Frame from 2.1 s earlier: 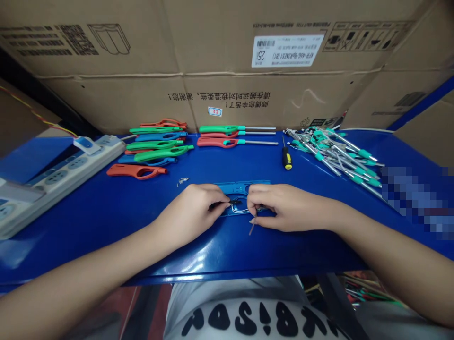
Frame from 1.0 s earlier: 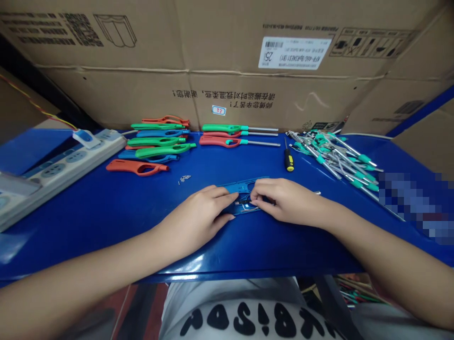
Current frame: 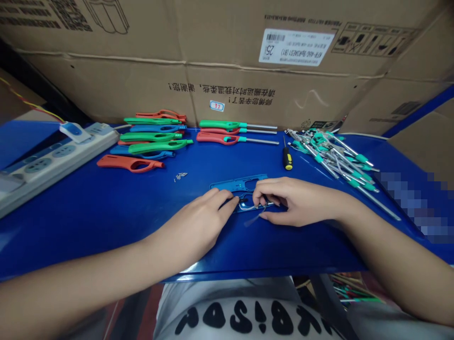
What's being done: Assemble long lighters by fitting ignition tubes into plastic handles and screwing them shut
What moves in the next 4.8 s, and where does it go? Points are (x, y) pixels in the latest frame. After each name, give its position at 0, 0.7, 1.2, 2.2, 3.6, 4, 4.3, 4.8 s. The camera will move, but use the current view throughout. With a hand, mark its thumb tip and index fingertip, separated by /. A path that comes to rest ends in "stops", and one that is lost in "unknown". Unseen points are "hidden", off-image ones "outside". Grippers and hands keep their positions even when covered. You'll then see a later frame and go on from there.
left hand: (224, 215)/(241, 202) (223, 217)/(242, 211) (223, 217)/(242, 212) (221, 216)/(239, 211) (222, 219)/(241, 212) (223, 215)/(241, 210) (227, 213)/(244, 205) (221, 212)/(243, 204)
right hand: (265, 216)/(260, 211) (262, 208)/(256, 206) (262, 209)/(254, 205) (261, 209)/(252, 206) (266, 210)/(257, 209) (266, 209)/(256, 210) (288, 162)/(278, 158) (322, 149)/(316, 148)

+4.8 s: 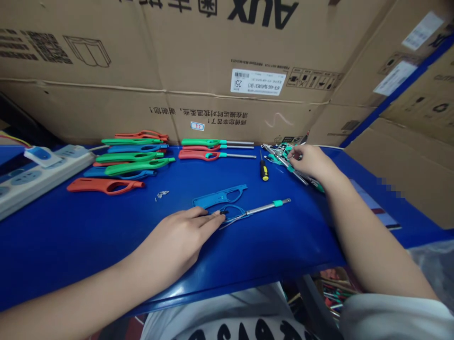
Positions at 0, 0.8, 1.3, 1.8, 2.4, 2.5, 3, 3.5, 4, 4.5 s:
blue lighter handle half with ignition tube: (231, 215) (234, 214) (234, 214) (232, 215) (228, 218) (227, 218) (224, 220) stops
green plastic trigger: hidden hidden (272, 156) (258, 198) (234, 210) (233, 211) (225, 215) stops
left hand: (203, 228)/(225, 217) (212, 227)/(231, 217) stops
right hand: (292, 161)/(288, 160) (277, 161)/(277, 162) (269, 148)/(275, 153) (265, 202)/(268, 198) (245, 212)/(245, 215) (244, 211)/(242, 216) (236, 214)/(238, 222) (236, 217)/(240, 224) (238, 221)/(241, 227) (235, 219)/(237, 224)

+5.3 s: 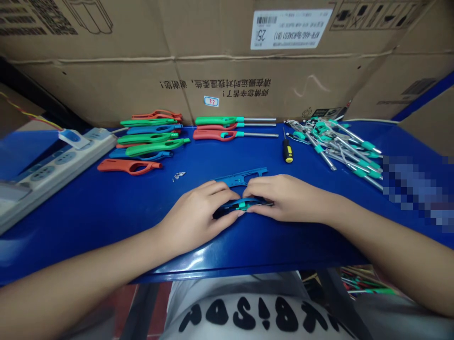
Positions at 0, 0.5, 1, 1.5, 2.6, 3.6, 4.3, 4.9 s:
blue lighter handle half with ignition tube: (240, 203) (239, 203) (240, 200) (245, 199) (255, 200) (256, 198) (256, 198) (238, 200)
green plastic trigger: (242, 205) (245, 207) (243, 203) (251, 196) stops
translucent lighter gas cartridge: hidden hidden hidden hidden hidden hidden (332, 136) (254, 191)
left hand: (240, 212)/(240, 203) (239, 208)/(238, 209) (234, 203)/(237, 204) (237, 211)/(243, 192) (231, 211)/(246, 197) (230, 209)/(247, 198) (229, 210)/(246, 198) (243, 204)/(247, 182)
right hand: (250, 210)/(246, 204) (248, 211)/(242, 202) (253, 208)/(240, 197) (261, 201)/(248, 187) (344, 148)/(336, 145) (352, 155)/(346, 155) (324, 143)/(325, 141) (250, 195)/(250, 188)

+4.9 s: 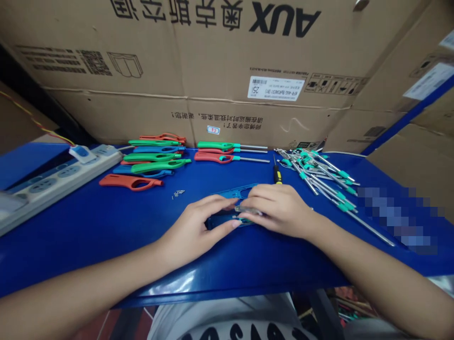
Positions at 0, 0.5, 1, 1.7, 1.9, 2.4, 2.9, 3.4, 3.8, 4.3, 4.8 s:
translucent lighter gas cartridge: (248, 211) (248, 221) (233, 208) (237, 219) (230, 207) (229, 209) (228, 210) (224, 210) stops
left hand: (238, 222)/(242, 202) (242, 227)/(244, 231) (238, 215)/(233, 213) (241, 221)/(245, 226) (238, 210)/(236, 213) (237, 211)/(236, 214) (237, 212)/(234, 214) (234, 213)/(229, 212) (234, 216)/(229, 213) stops
right hand: (245, 214)/(244, 208) (238, 232)/(240, 224) (245, 211)/(246, 209) (246, 219)/(243, 216) (243, 224)/(243, 212) (246, 226)/(242, 223) (246, 224)/(244, 221) (240, 214)/(243, 211) (242, 213)/(240, 214) stops

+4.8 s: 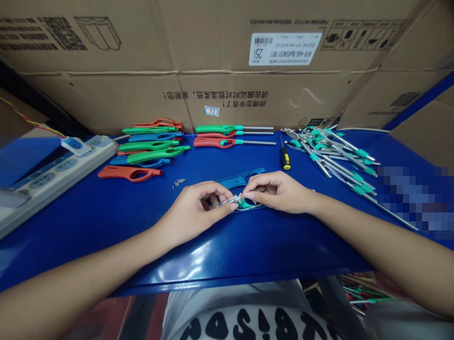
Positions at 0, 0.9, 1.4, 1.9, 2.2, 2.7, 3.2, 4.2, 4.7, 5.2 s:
right hand: (246, 198)/(243, 201) (244, 199)/(244, 202) (241, 203)/(247, 205) (237, 202)/(249, 203) (238, 198)/(248, 200) (238, 199)/(247, 201) (241, 185)/(248, 200) (240, 192)/(247, 199) (273, 202)/(274, 199) (276, 198)/(278, 205)

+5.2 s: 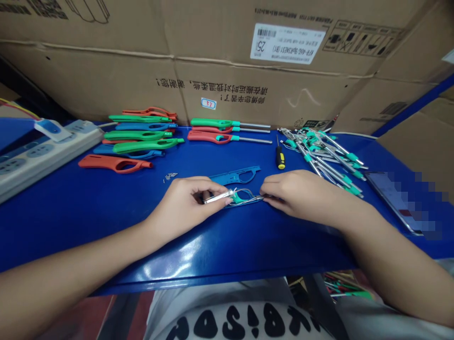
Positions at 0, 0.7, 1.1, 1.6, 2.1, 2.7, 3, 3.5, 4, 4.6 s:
translucent lighter gas cartridge: (217, 196) (216, 198) (209, 200) stops
left hand: (231, 199)/(231, 197) (231, 200)/(231, 196) (222, 205)/(222, 203) (215, 204)/(220, 204) stops
right hand: (270, 197)/(271, 203) (274, 201)/(269, 208) (275, 201)/(270, 208) (273, 200)/(269, 206) (242, 204)/(242, 199) (243, 205)/(244, 205) (244, 203)/(245, 201) (249, 202)/(244, 204) (266, 197)/(263, 201) (249, 221)/(228, 197)

